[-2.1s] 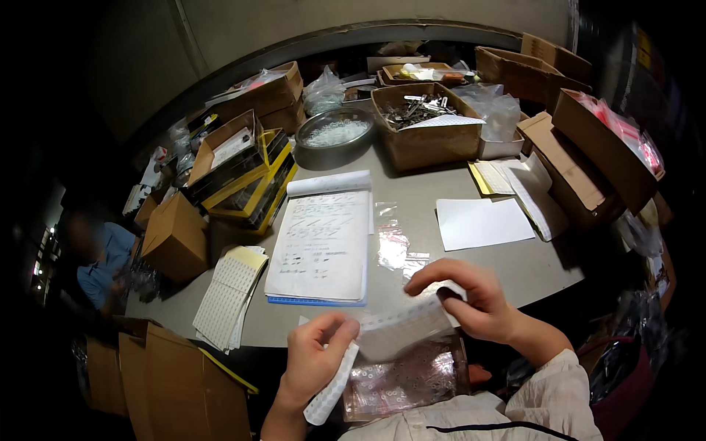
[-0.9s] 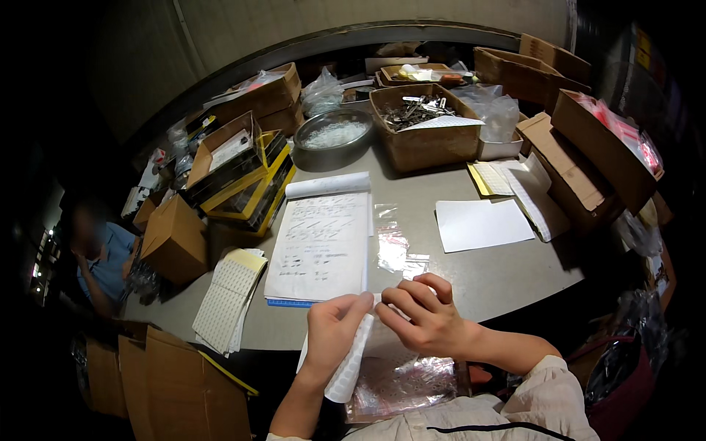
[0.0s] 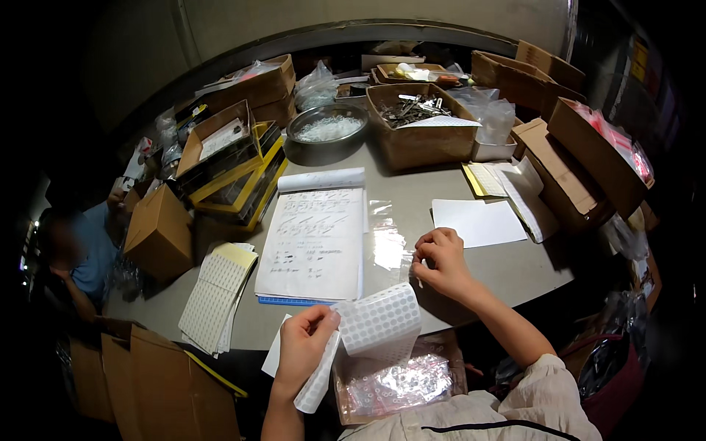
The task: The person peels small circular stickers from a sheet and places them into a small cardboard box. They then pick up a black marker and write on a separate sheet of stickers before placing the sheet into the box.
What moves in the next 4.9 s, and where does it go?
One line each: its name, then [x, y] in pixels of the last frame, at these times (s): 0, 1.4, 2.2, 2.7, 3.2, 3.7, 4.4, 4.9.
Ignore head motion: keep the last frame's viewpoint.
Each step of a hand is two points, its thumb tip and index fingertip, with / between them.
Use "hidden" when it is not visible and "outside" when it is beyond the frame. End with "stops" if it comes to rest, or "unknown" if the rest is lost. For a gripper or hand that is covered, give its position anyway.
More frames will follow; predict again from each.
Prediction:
sticker sheet with white backing: [377, 323] [402, 336] [409, 347] [414, 345] [407, 352] [412, 353] [420, 354] [419, 357]
curled dotted sticker sheet: [317, 378] [344, 375] [353, 384] [348, 382] [343, 386] [347, 386] [361, 394] [365, 390]
bunch of small clear zip bags: [410, 262] hidden [404, 230] [404, 230] [412, 274] [416, 282] [425, 278] [425, 278]
left hand: [335, 314]/[338, 319] [362, 312]/[365, 309] [378, 323]/[379, 311] [374, 324]/[375, 313] [371, 328]/[373, 322] [375, 330]/[377, 326] [387, 332]/[391, 324] [389, 331]/[393, 324]
right hand: [417, 266]/[418, 261] [407, 307]/[400, 294] [395, 316]/[391, 304] [404, 264]/[400, 256] [441, 284]/[436, 274] [448, 288]/[439, 280] [406, 330]/[403, 319] [409, 331]/[404, 316]

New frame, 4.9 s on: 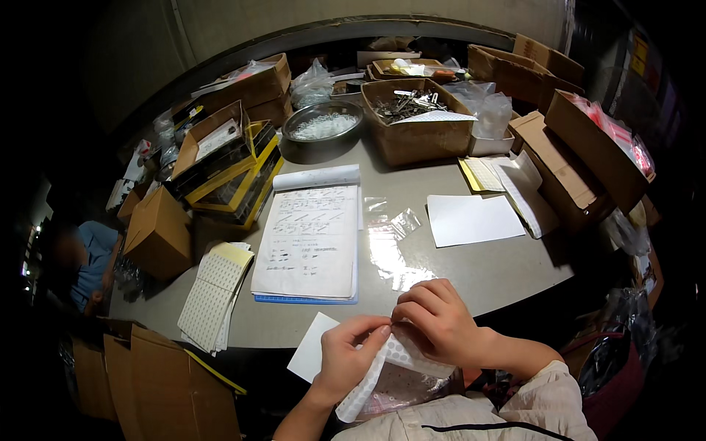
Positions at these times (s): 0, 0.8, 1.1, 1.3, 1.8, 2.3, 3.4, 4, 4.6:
sticker sheet with white backing: [414, 355] [409, 352] [353, 319] [356, 324] [356, 331] [369, 318] [348, 336] [377, 353] [404, 365]
curled dotted sticker sheet: [360, 388] [357, 384] [305, 380] [306, 386] [303, 392] [325, 391] [240, 265] [246, 384] [355, 376]
left hand: [384, 328]/[387, 322] [378, 321]/[381, 320] [305, 311]/[309, 308] [309, 316]/[314, 317] [309, 326]/[313, 324] [324, 320]/[328, 315] [203, 295]/[209, 282] [246, 327]/[260, 314] [373, 329]/[368, 315]
right hand: [403, 329]/[398, 314] [411, 328]/[401, 315] [446, 301]/[444, 290] [439, 278]/[440, 270] [417, 267]/[422, 257] [401, 312]/[392, 281] [404, 305]/[390, 281] [401, 299]/[384, 289] [409, 329]/[403, 297]

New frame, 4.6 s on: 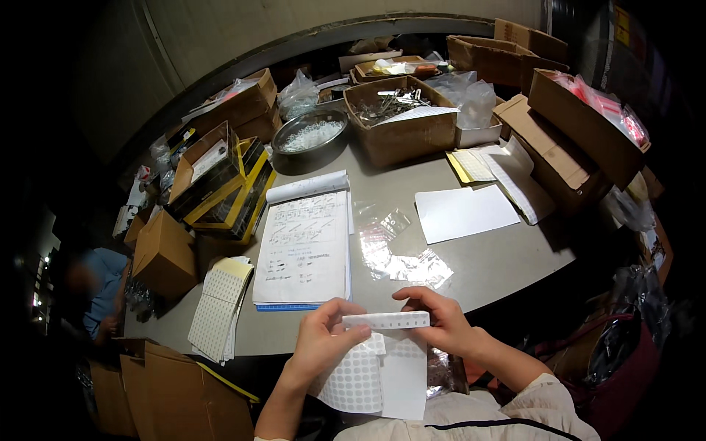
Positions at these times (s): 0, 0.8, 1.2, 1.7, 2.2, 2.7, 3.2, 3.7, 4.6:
sticker sheet with white backing: [402, 364] [406, 356] [405, 357] [404, 343] [408, 352] [420, 343] [419, 336] [417, 344] [421, 334]
curled dotted sticker sheet: [353, 377] [355, 370] [365, 367] [377, 365] [377, 362] stops
left hand: [367, 330]/[362, 317] [362, 318]/[359, 308] [363, 319]/[361, 324] [378, 317]/[374, 326] [378, 307]/[376, 322] [378, 309]/[377, 318] [377, 310]/[375, 313] [378, 308]/[377, 313] [378, 307]/[379, 306]
right hand: [404, 328]/[396, 296] [394, 321]/[387, 303] [405, 316]/[399, 307] [393, 326]/[391, 310] [397, 320]/[392, 307] [438, 266]/[436, 258] [405, 305]/[409, 293] [406, 312]/[405, 304] [412, 261]/[410, 252]

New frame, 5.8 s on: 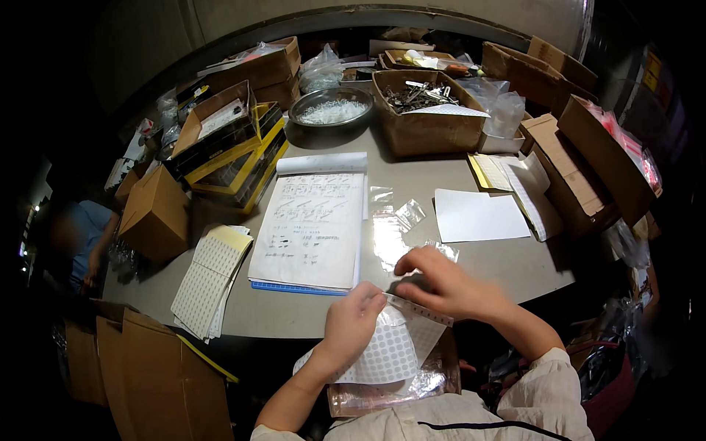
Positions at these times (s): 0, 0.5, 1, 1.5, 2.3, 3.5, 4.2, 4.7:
sticker sheet with white backing: [425, 331] [420, 337] [424, 329] [420, 332] [308, 358] [389, 350] [393, 348] [393, 337]
curled dotted sticker sheet: [384, 351] [383, 353] [382, 349] [382, 350] [256, 367] [353, 333] stops
bunch of small clear zip bags: [435, 254] [435, 254] [435, 254] [423, 251] [411, 318] hidden hidden hidden
left hand: [381, 296]/[377, 302] [381, 296]/[378, 304] [379, 291]/[377, 302] [376, 295]/[378, 305] [240, 288]/[254, 285] [328, 285]/[330, 291] stops
right hand: [413, 293]/[402, 274] [403, 311]/[402, 298] [420, 215]/[420, 209] [434, 229]/[423, 203] [430, 339]/[413, 324] [375, 319]/[376, 301] [382, 308]/[380, 301] [398, 252]/[396, 243]

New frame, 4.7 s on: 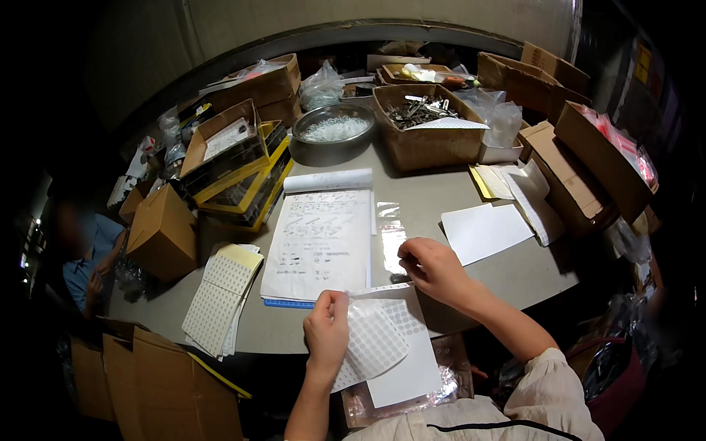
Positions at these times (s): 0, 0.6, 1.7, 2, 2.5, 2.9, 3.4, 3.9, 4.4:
sticker sheet with white backing: [406, 347] [408, 348] [413, 360] [406, 347] [405, 347] [403, 350] [406, 347] [405, 347] [415, 353]
few small clear zip bags: [395, 260] [398, 264] [425, 274] [425, 274] [417, 274] [436, 276] [425, 272] [415, 269] [438, 274]
right hand: [407, 265]/[405, 256] [407, 275]/[411, 269] [381, 318]/[385, 318] [407, 280]/[409, 282] [427, 274]/[427, 269] [364, 305]/[364, 293] [405, 281]/[394, 264] [416, 271]/[408, 253] [388, 311]/[389, 296]

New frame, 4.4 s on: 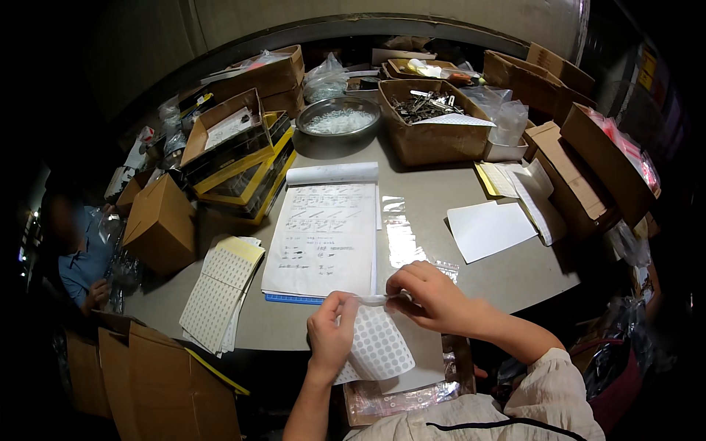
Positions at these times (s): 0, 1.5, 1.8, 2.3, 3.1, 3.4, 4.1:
sticker sheet with white backing: [419, 351] [400, 336] [384, 354] [410, 346] [419, 356] [420, 358] [418, 347]
curled dotted sticker sheet: [377, 345] [355, 347] [337, 356] [370, 349] [374, 350] stops
few small clear zip bags: [443, 270] [426, 299] [420, 342] hidden hidden hidden hidden
left hand: [352, 300]/[352, 303] [313, 298]/[322, 297] [303, 299]/[315, 298] [342, 301]/[346, 305] [356, 305]/[355, 308] stops
right hand: [393, 307]/[394, 293] [435, 310]/[435, 276] [436, 361]/[425, 343] [398, 313]/[396, 290] [406, 311]/[391, 297] [409, 319]/[400, 315] [406, 249]/[410, 243]

